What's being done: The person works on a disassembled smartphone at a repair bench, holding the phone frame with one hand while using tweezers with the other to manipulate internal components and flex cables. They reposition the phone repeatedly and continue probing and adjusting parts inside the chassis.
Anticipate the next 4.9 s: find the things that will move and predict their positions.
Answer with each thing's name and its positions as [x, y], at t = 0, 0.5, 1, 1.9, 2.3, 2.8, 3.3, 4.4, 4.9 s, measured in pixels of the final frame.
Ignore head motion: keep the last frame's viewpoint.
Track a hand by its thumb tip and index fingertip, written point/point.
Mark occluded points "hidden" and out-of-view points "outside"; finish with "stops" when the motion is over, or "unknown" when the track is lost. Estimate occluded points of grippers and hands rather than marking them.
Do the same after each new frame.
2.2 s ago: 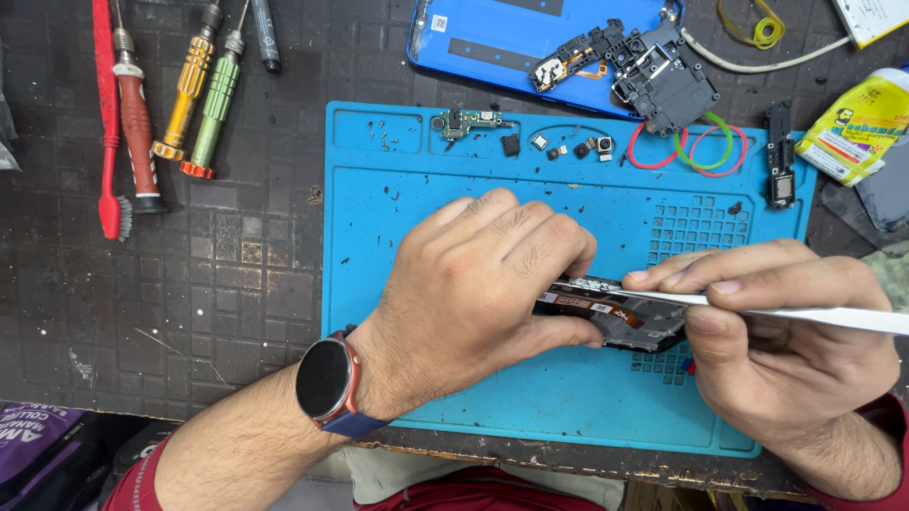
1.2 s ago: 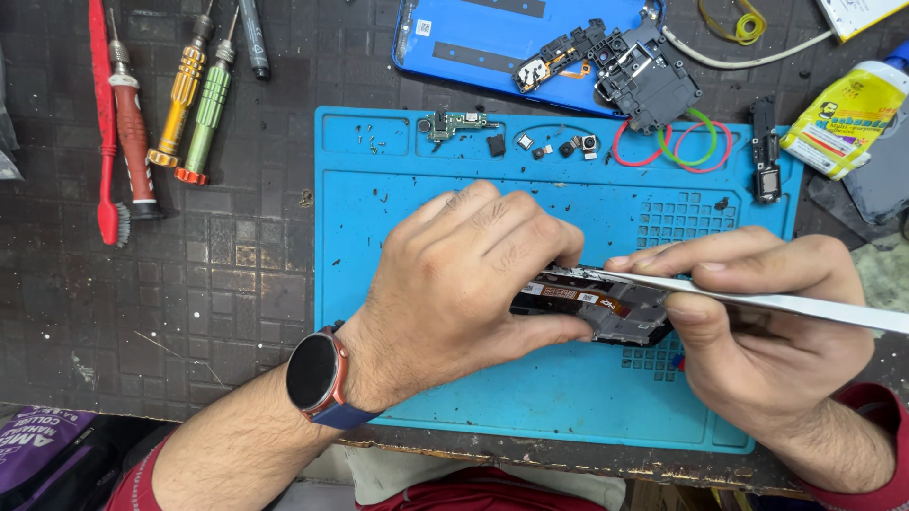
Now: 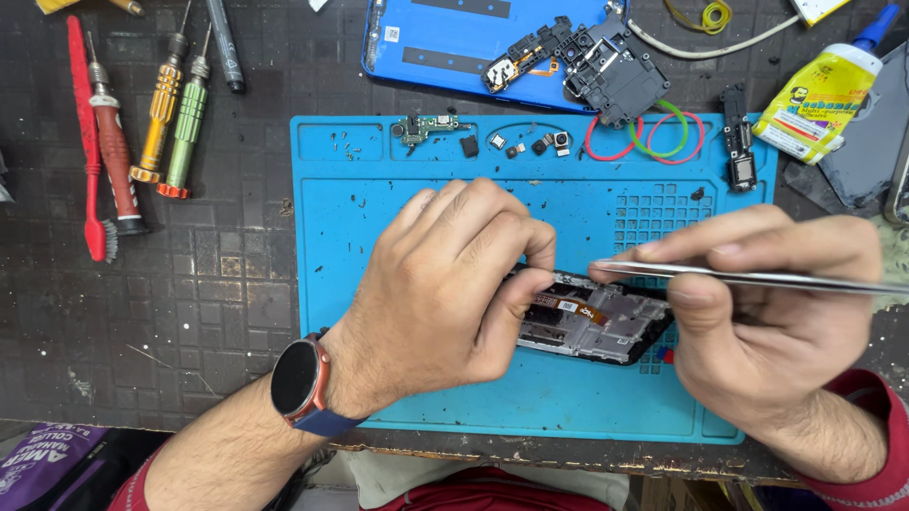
disassembled phone frame with orange flex cable: [557, 315] [547, 302] [552, 295] [553, 296] [554, 295] [554, 301] [563, 308] [574, 318] [577, 324]
long metal tweezers: [753, 278] [747, 242] [750, 228] [748, 233] [743, 269] [750, 254] [751, 247] [745, 300] [742, 299]
left hand: [531, 274]/[528, 260] [508, 285]/[503, 242] [505, 265]/[509, 231] [506, 271]/[509, 238] [504, 271]/[512, 238] [504, 274]/[514, 241] [546, 299]/[530, 258] [554, 321]/[520, 284] [556, 324]/[523, 288]
right hand: [685, 278]/[737, 240] [666, 267]/[704, 227] [675, 244]/[720, 212] [674, 247]/[722, 221] [669, 263]/[730, 247] [700, 243]/[756, 225] [693, 249]/[750, 218] [645, 307]/[702, 280] [654, 299]/[709, 267]

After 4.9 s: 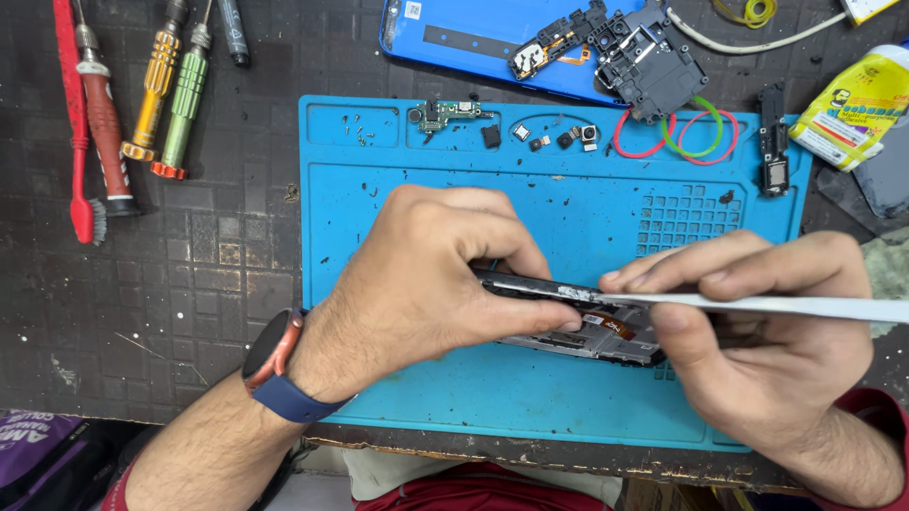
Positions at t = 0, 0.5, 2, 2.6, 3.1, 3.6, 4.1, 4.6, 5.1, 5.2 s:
disassembled phone frame with orange flex cable: [585, 321] [560, 314] [557, 333] [558, 333] stops
long metal tweezers: [758, 302] [768, 223] [736, 214] [728, 214] [751, 225] [757, 218] [766, 233] [743, 222] [754, 235] [753, 236]
left hand: [564, 320]/[530, 282] [558, 295]/[553, 265] [563, 316]/[561, 288] stops
right hand: [666, 299]/[726, 267] [671, 260]/[674, 231] [641, 277]/[634, 263] [654, 283]/[679, 242] [671, 284]/[680, 273] [665, 278]/[662, 268] [658, 281]/[676, 283] [666, 279]/[652, 267] [672, 290]/[664, 283] [673, 291]/[678, 284]

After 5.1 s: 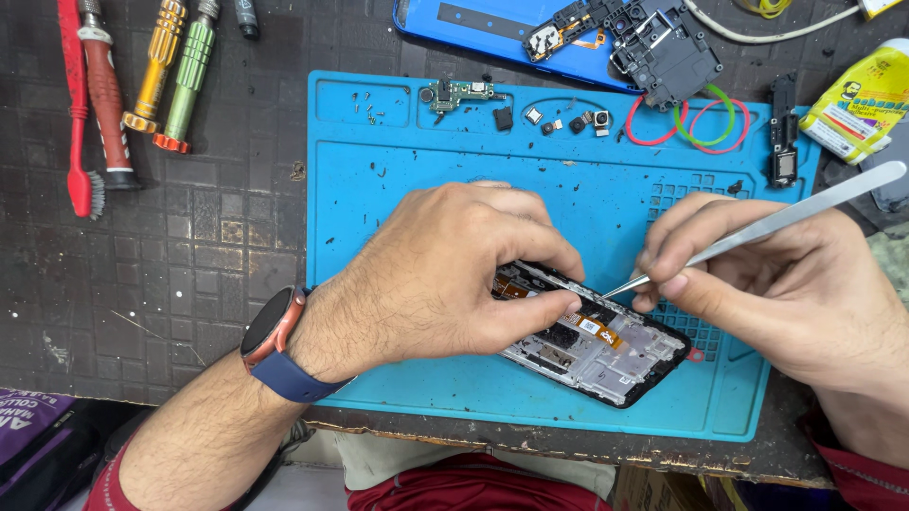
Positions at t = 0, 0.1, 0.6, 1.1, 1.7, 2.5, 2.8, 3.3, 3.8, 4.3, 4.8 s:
long metal tweezers: [756, 230] [755, 231] [762, 233] [729, 238] [745, 217] [729, 224] [763, 200] [741, 218] [776, 210] [802, 174] [809, 171]
left hand: [566, 310]/[565, 284] [566, 311]/[566, 285] [565, 310]/[572, 288] [567, 314]/[570, 288] [567, 304]/[577, 269] [563, 270]/[552, 253] [557, 266]/[545, 249] [562, 265]/[556, 248] [553, 239]/[541, 233] [555, 196]/[554, 198] [563, 245]/[557, 221]
right hand: [672, 284]/[665, 277] [674, 285]/[679, 278] [677, 286]/[710, 276] [680, 279]/[719, 236] [689, 259]/[732, 208] [681, 244]/[742, 200] [715, 222]/[785, 176] [693, 238]/[758, 207] [715, 231]/[791, 188] [738, 193]/[802, 134] [754, 189]/[813, 133]

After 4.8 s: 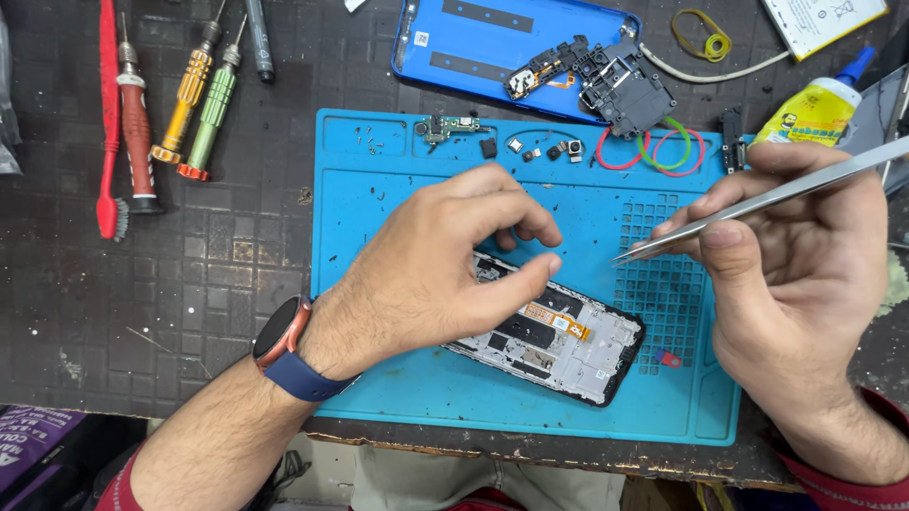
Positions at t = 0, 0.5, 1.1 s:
disassembled phone frame with orange flex cable: [531, 325] [532, 329] [534, 270]
left hand: [548, 269]/[542, 247] [546, 304]/[545, 284] [533, 237]/[525, 222]
right hand: [718, 217]/[765, 167] [714, 224]/[760, 168] [750, 218]/[779, 173]

